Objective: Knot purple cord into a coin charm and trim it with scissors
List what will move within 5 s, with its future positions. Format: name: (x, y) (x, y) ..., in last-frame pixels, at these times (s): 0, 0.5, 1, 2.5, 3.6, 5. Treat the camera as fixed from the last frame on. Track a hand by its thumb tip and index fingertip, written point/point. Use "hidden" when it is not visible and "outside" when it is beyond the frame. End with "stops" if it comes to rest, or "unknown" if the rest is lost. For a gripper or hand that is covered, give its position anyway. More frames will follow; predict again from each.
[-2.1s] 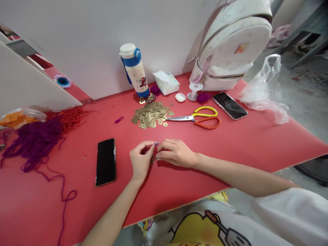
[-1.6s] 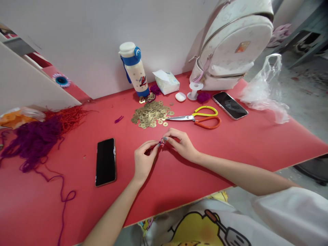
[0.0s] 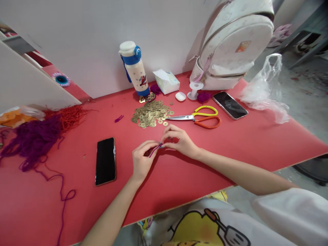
right hand: (161, 145)/(161, 144) (160, 149)/(163, 146) (161, 142)/(163, 143) (163, 136)/(163, 138) (162, 139)/(164, 142) (165, 135)/(167, 138)

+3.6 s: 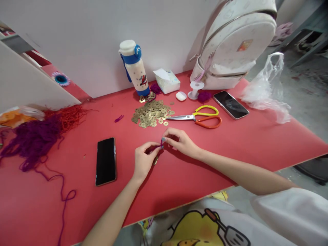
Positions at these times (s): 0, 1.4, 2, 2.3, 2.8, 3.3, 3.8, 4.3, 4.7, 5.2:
purple cord coin charm: (158, 148) (158, 147) (159, 146) (159, 145) (157, 144) (156, 142) (163, 150) (158, 150) (160, 149) (157, 156)
right hand: (163, 139)/(164, 142) (166, 135)/(168, 138) (169, 130)/(170, 134) (172, 123)/(173, 126) (160, 150)/(160, 151) (161, 152)/(162, 154) (163, 143)/(162, 146) (161, 150)/(161, 154) (161, 147)/(165, 149) (162, 147)/(165, 150)

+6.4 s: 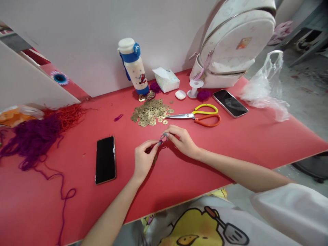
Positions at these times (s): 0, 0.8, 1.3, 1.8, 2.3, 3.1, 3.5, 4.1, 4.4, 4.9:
right hand: (166, 133)/(163, 140) (161, 142)/(162, 142) (162, 138)/(163, 140) (163, 135)/(162, 137) (162, 147)/(160, 149) (162, 140)/(169, 147) (160, 143)/(165, 146) (165, 137)/(170, 142) (165, 133)/(170, 139) (159, 147)/(159, 150)

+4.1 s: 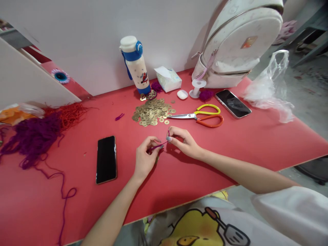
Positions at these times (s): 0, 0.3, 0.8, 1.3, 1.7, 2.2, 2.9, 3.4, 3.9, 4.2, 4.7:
purple cord coin charm: (159, 146) (161, 144) (157, 146) (163, 147) (157, 147) (157, 153) (160, 143) stops
left hand: (160, 146)/(160, 143) (163, 146)/(164, 145) (156, 142)/(158, 144) (163, 148)/(165, 150) (155, 142)/(157, 145) (162, 145)/(161, 148) (158, 143)/(161, 143) (161, 145)/(164, 145) stops
right hand: (167, 137)/(171, 142) (167, 133)/(171, 139) (161, 147)/(161, 150) (163, 142)/(164, 145) (162, 145)/(161, 148) (163, 141)/(165, 147) (166, 142)/(164, 147) (167, 138)/(166, 143) (165, 136)/(163, 139) (162, 142)/(162, 142) (162, 143)/(163, 143)

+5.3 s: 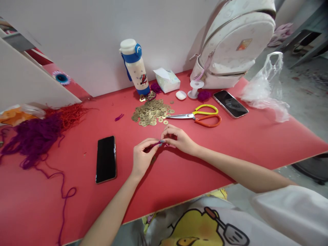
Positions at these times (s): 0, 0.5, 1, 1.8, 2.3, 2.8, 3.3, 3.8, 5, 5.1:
right hand: (161, 140)/(163, 142) (164, 133)/(164, 136) (160, 148)/(160, 150) (162, 140)/(166, 145) (166, 132)/(172, 140) (158, 146)/(159, 143) (162, 142)/(161, 144) (160, 146)/(161, 149) stops

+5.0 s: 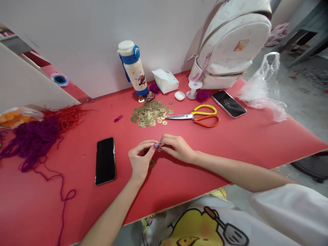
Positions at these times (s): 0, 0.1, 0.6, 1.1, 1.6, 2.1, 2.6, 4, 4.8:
right hand: (160, 148)/(160, 151) (160, 149)/(160, 152) (160, 148)/(159, 150) (163, 137)/(163, 140) (162, 135)/(162, 138) (160, 144)/(161, 143) (162, 135)/(164, 137) (161, 147)/(160, 148) (161, 142)/(164, 147)

